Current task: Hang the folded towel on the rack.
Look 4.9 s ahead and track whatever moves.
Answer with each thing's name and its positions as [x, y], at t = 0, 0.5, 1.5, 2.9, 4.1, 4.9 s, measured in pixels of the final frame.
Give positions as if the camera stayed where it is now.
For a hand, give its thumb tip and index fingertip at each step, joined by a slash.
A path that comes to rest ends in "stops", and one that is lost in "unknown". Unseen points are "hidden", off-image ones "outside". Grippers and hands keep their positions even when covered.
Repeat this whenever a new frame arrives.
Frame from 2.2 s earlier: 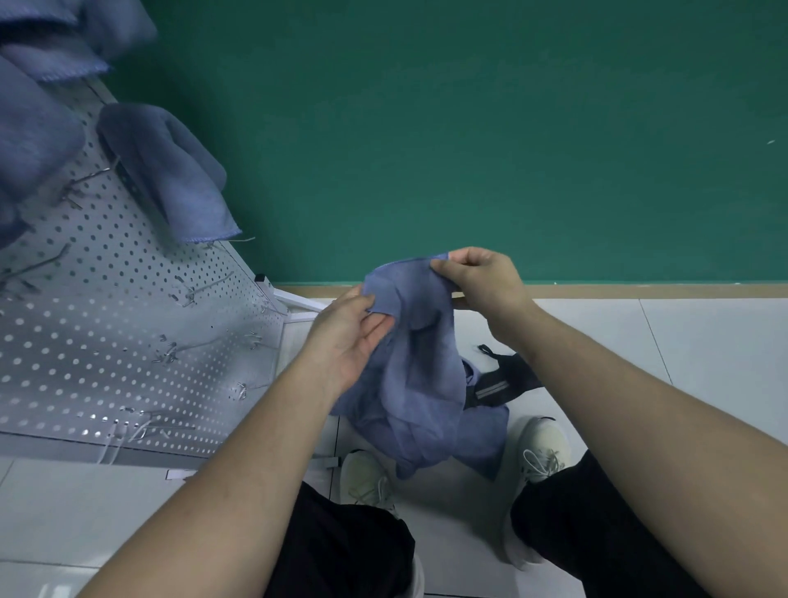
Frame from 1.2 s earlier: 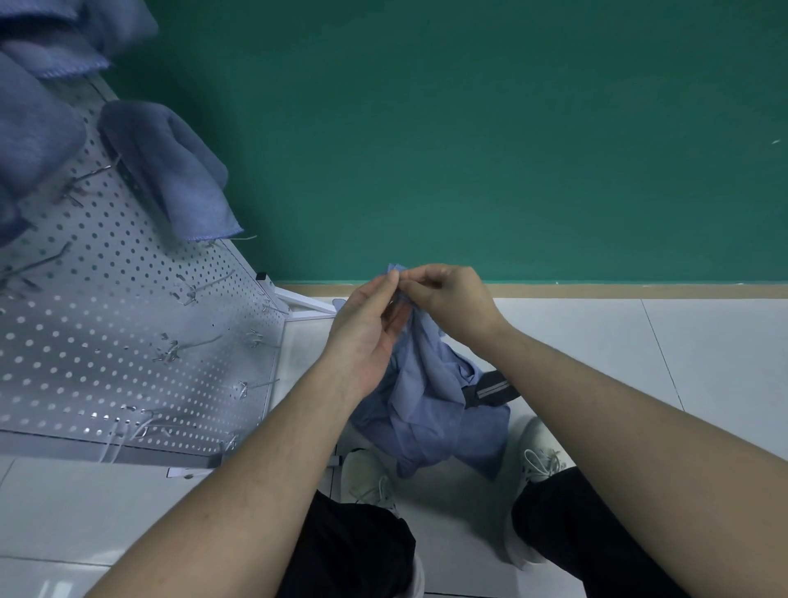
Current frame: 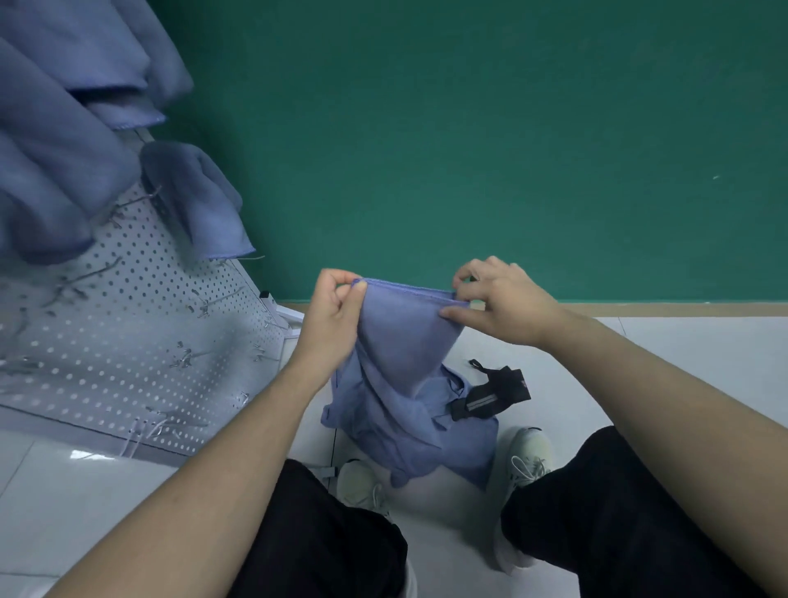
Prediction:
blue towel: [401, 351] [474, 312] hidden hidden hidden hidden
left hand: [359, 281]/[360, 284] [361, 135]/[368, 134] unknown
right hand: [441, 313]/[461, 315] [543, 185]/[599, 155] unknown

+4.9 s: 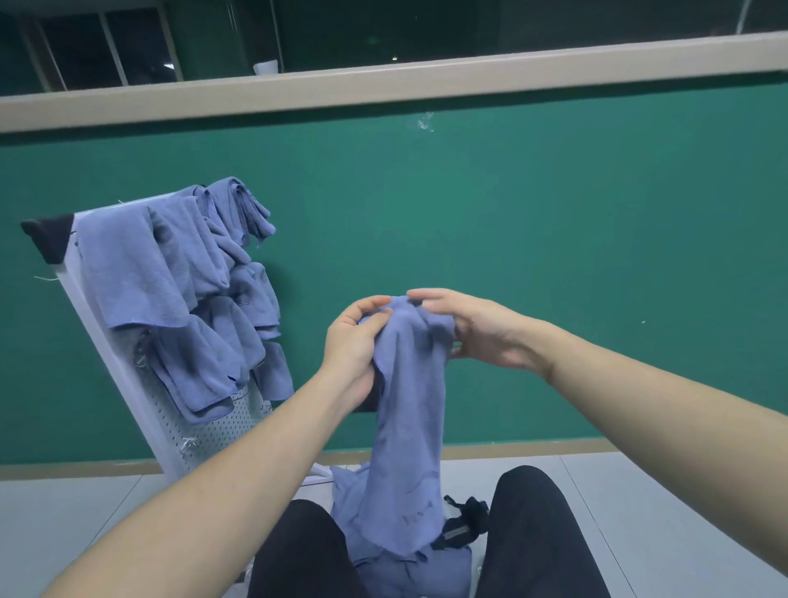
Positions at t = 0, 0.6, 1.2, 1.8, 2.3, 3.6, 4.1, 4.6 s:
blue towel: [408, 413] [442, 385] [402, 397] [419, 392] [417, 407] [416, 410] [408, 402] [409, 391]
left hand: [391, 315]/[390, 305] [397, 336]/[397, 311] [377, 319]/[376, 306] [384, 348]/[390, 326] [377, 349]/[376, 325] [399, 325]/[392, 323] [389, 336]/[389, 331] [394, 318]/[395, 327]
right hand: [419, 309]/[403, 299] [428, 300]/[421, 288] [425, 338]/[412, 296] [437, 304]/[421, 305] [442, 332]/[430, 328] [418, 327]/[438, 317] [421, 325]/[433, 321] [407, 311]/[418, 311]

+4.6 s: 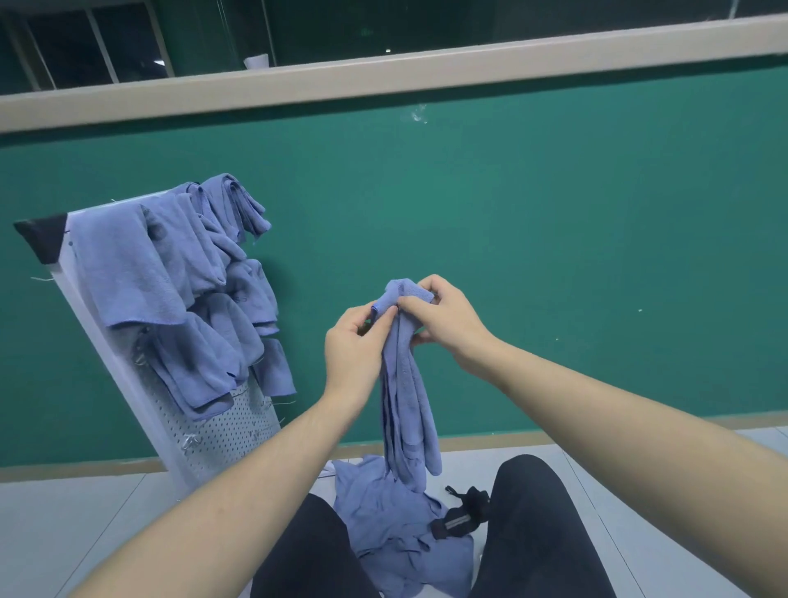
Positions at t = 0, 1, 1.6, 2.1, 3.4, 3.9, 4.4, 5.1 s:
blue towel: [406, 382] [378, 392] [325, 375] [289, 391] [268, 381] [261, 378] [270, 374] [267, 374]
left hand: [390, 310]/[391, 319] [349, 314]/[361, 310] [311, 388]/[317, 364] [282, 388]/[286, 367] [256, 367]/[266, 360] [242, 369]/[239, 372] [260, 363]/[265, 355] [254, 359]/[259, 354]
right hand: [402, 303]/[413, 303] [375, 358]/[390, 298] [347, 354]/[329, 340] [306, 378]/[298, 362] [262, 355]/[257, 345] [262, 358]/[256, 345] [271, 347]/[267, 347] [266, 357]/[264, 343]

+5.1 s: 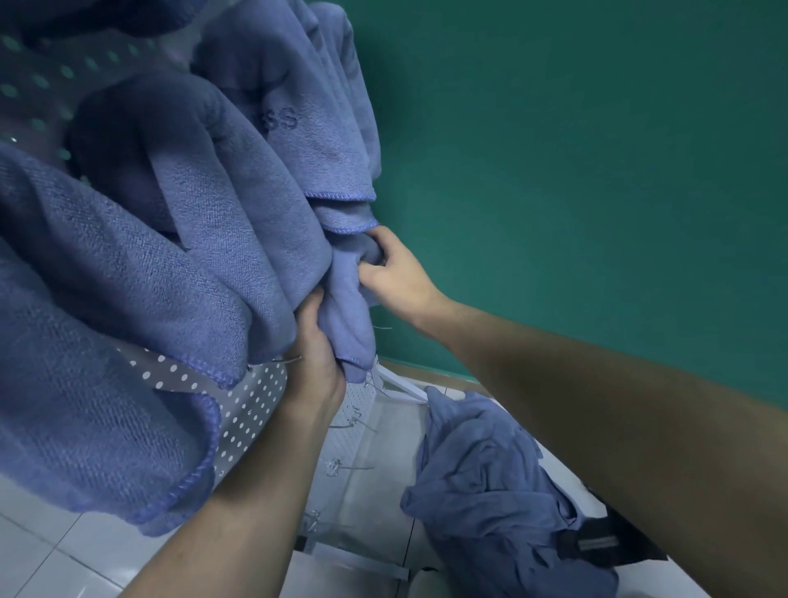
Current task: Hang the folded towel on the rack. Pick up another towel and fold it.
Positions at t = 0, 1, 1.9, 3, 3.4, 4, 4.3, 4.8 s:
blue towel: [348, 306] [339, 305] [330, 318] stops
blue towel: hidden hidden hidden [512, 495] [513, 493] [540, 473] [574, 491] [551, 513]
left hand: [323, 275]/[336, 259] [303, 292]/[317, 303] [411, 376]/[408, 357] unknown
right hand: [350, 268]/[349, 236] [347, 279]/[337, 285] [435, 365]/[434, 346] [541, 517]/[536, 483] [541, 501]/[539, 491] [544, 417]/[538, 423] [571, 433]/[557, 440] [680, 543]/[623, 499]

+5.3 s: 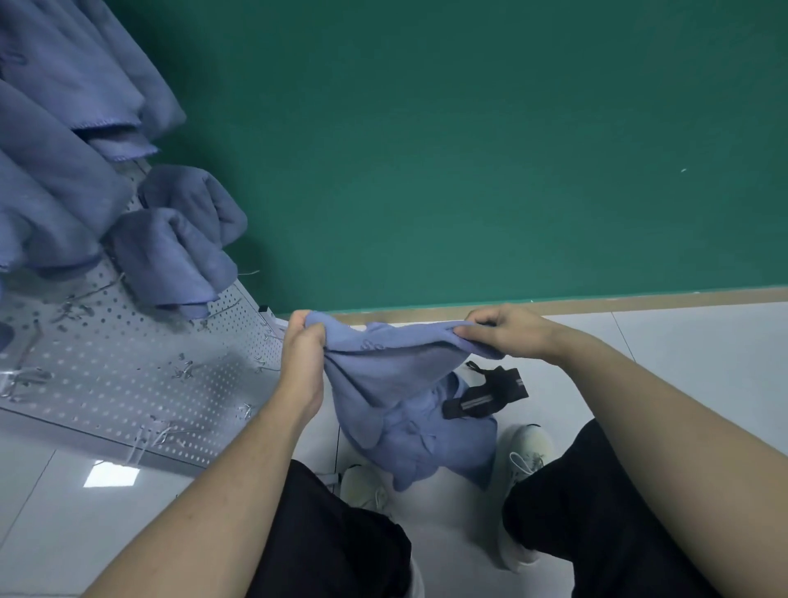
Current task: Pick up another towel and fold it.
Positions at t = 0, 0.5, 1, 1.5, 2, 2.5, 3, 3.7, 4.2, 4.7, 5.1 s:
blue towel: [385, 367] [401, 363] [400, 358] [398, 354] [408, 376] [403, 378] [406, 386] [409, 384] [405, 377] [390, 366] [380, 358]
left hand: [325, 340]/[323, 327] [331, 314]/[326, 323] [317, 302]/[325, 303] [316, 313]/[316, 317] [337, 324]/[340, 325] [373, 319]/[371, 324] [394, 312]/[391, 317] [395, 314]/[395, 318] [380, 312]/[378, 318] [348, 295]/[349, 297] [332, 296]/[333, 299]
right hand: [456, 332]/[480, 344] [443, 313]/[461, 282] [477, 302]/[475, 308] [472, 286]/[468, 296] [467, 291]/[483, 297] [399, 308]/[405, 315] [397, 314]/[408, 316] [394, 307]/[386, 315] [403, 323]/[399, 300] [392, 321]/[408, 312] [418, 313]/[447, 325]

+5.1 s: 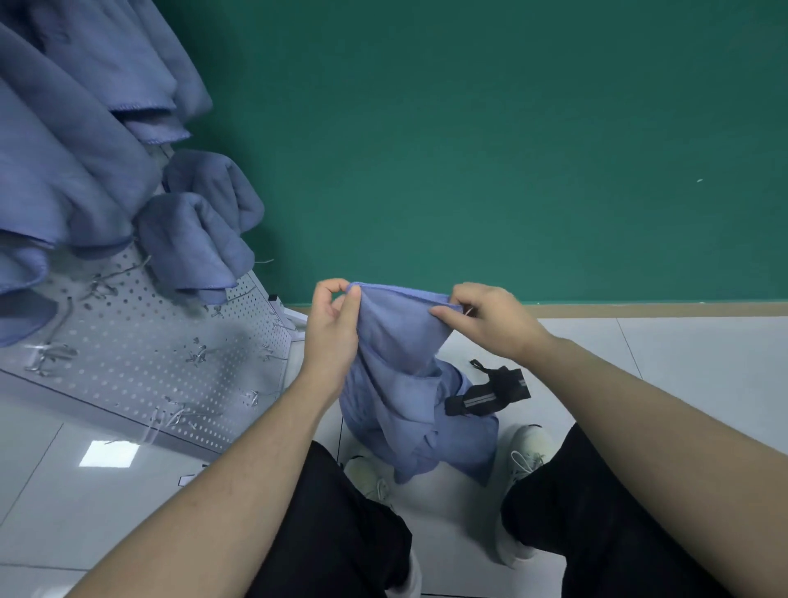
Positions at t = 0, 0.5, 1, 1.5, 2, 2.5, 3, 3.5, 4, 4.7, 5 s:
blue towel: [398, 351] [409, 309] [491, 297] [537, 357] [564, 402] [668, 450] [499, 424] [520, 446] [578, 496] [526, 430] [584, 489]
left hand: [354, 288]/[355, 291] [331, 211]/[329, 219] [318, 43]/[316, 54] outside [323, 28]/outside [626, 166]/[642, 51] outside outside unknown
right hand: [435, 310]/[465, 322] [470, 223]/[493, 225] [582, 35]/[664, 2] outside outside outside [621, 139]/outside [632, 50]/outside unknown

